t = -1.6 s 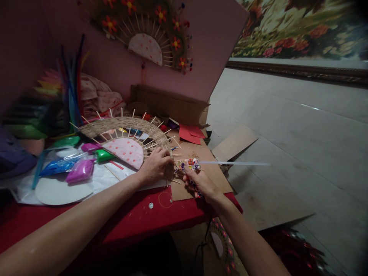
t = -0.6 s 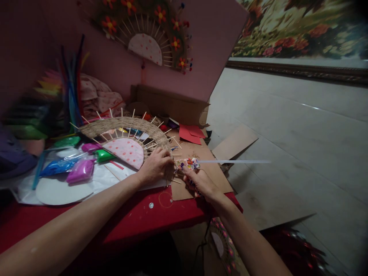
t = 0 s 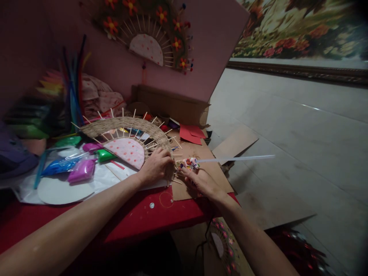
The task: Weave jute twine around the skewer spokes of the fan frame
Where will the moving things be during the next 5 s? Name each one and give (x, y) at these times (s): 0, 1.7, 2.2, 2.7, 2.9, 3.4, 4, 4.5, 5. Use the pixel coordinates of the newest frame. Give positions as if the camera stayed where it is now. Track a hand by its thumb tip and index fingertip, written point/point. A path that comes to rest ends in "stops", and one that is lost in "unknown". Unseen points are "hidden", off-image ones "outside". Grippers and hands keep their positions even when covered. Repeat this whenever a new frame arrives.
floral hot glue gun with glue stick: (188, 165) (186, 167) (188, 167) (187, 167) (187, 167) (189, 166) (197, 160) (200, 160) (200, 160)
right hand: (183, 167)/(188, 181) (181, 174)/(180, 180) (182, 173)/(181, 180) unknown

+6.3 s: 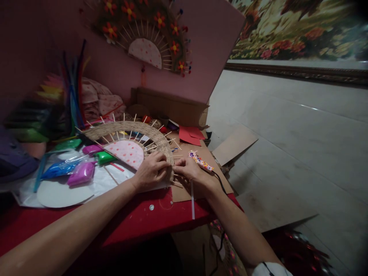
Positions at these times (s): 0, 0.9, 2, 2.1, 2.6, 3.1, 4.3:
woven jute fan frame with skewer spokes: (128, 143) (127, 143) (126, 142) (126, 142) (126, 143) (126, 143) (167, 82)
left hand: (167, 168)/(171, 169) (166, 167)/(171, 168) (167, 166)/(171, 168) (167, 166)/(170, 168) (166, 165)/(170, 166) (162, 158)/(167, 156) (136, 119)/(139, 96)
right hand: (172, 169)/(175, 170) (177, 165)/(172, 165) (175, 166)/(173, 168) (176, 164)/(173, 167) (182, 173)/(178, 175) (186, 163)/(182, 164) (198, 164)/(194, 169)

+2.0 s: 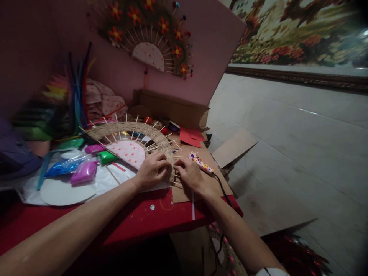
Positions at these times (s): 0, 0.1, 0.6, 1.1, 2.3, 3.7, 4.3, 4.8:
woven jute fan frame with skewer spokes: (129, 143) (129, 143) (129, 143) (129, 143) (172, 85) (164, 114) (176, 121) (173, 122)
left hand: (168, 167)/(172, 168) (168, 167)/(171, 168) (167, 166)/(171, 166) (163, 159)/(168, 157) (140, 120)/(144, 98) (153, 131)/(150, 122) (121, 136)/(120, 123) (121, 137)/(120, 130)
right hand: (176, 166)/(174, 169) (177, 165)/(174, 167) (182, 173)/(179, 175) (187, 164)/(183, 165) (199, 165)/(195, 170) (163, 146)/(161, 137) (177, 134)/(177, 134) (173, 137)/(175, 138)

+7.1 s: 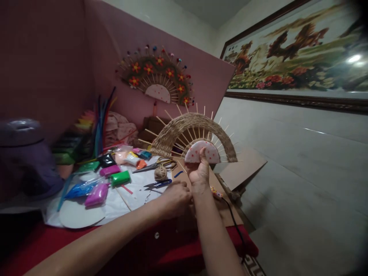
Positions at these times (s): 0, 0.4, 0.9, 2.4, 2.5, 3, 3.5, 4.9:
woven jute fan frame with skewer spokes: (195, 139) (186, 140) (167, 139) (202, 132) (194, 133) (191, 142) (193, 144) (183, 148)
floral hot glue gun with glue stick: (217, 194) (217, 194) (217, 194) (198, 188) (200, 189) (207, 192) stops
ball of jute twine: (160, 173) (160, 173) (160, 173) (160, 173) (160, 173) (160, 173) (154, 165) (106, 147)
left hand: (189, 201)/(187, 203) (167, 175)/(166, 173) (161, 175)/(159, 183) (205, 201)/(200, 207) (197, 194)/(191, 202) (159, 172)/(159, 167) (160, 165)/(158, 164) (111, 145)/(101, 143)
right hand: (202, 146)/(197, 148) (185, 149)/(184, 150) (173, 148)/(171, 149) (209, 141)/(207, 142) (201, 142)/(198, 142) (195, 154)/(192, 154) (191, 154)/(189, 151) (178, 158)/(179, 160)

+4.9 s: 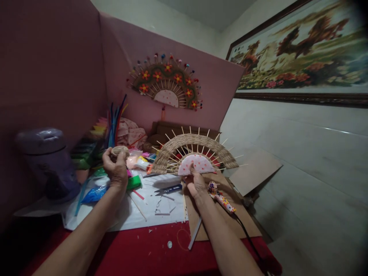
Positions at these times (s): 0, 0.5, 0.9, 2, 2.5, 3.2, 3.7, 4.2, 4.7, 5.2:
ball of jute twine: (119, 153) (120, 155) (129, 159) hidden hidden hidden hidden hidden hidden (142, 167)
left hand: (125, 151)/(115, 148) (126, 152)/(116, 149) (136, 158)/(128, 153) (150, 159)/(150, 162) (154, 170)/(151, 168) (152, 166)/(153, 167) (144, 154)/(153, 158) (150, 161)/(156, 160) (145, 155)/(152, 159) (134, 156)/(135, 157)
right hand: (190, 163)/(191, 165) (190, 163)/(189, 163) (193, 164)/(193, 164) stops

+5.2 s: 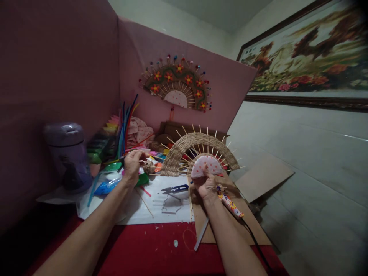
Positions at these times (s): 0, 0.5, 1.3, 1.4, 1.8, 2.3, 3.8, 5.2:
woven jute fan frame with skewer spokes: (201, 153) (201, 152) (194, 156) (191, 158) (182, 159) hidden (170, 160) (170, 160)
floral hot glue gun with glue stick: (229, 202) (229, 202) (229, 202) (229, 202) (229, 202) (229, 202) (226, 180) (149, 177)
left hand: (144, 153)/(144, 154) (144, 152)/(146, 159) (149, 154)/(151, 156) (145, 151)/(146, 155) (131, 152)/(134, 160) (126, 152)/(130, 159) (135, 169)/(135, 171) (137, 176)/(138, 179)
right hand: (203, 164)/(203, 164) (203, 164)/(204, 164) (197, 164)/(199, 164) (194, 164)/(195, 164) (186, 161)/(187, 165) unknown

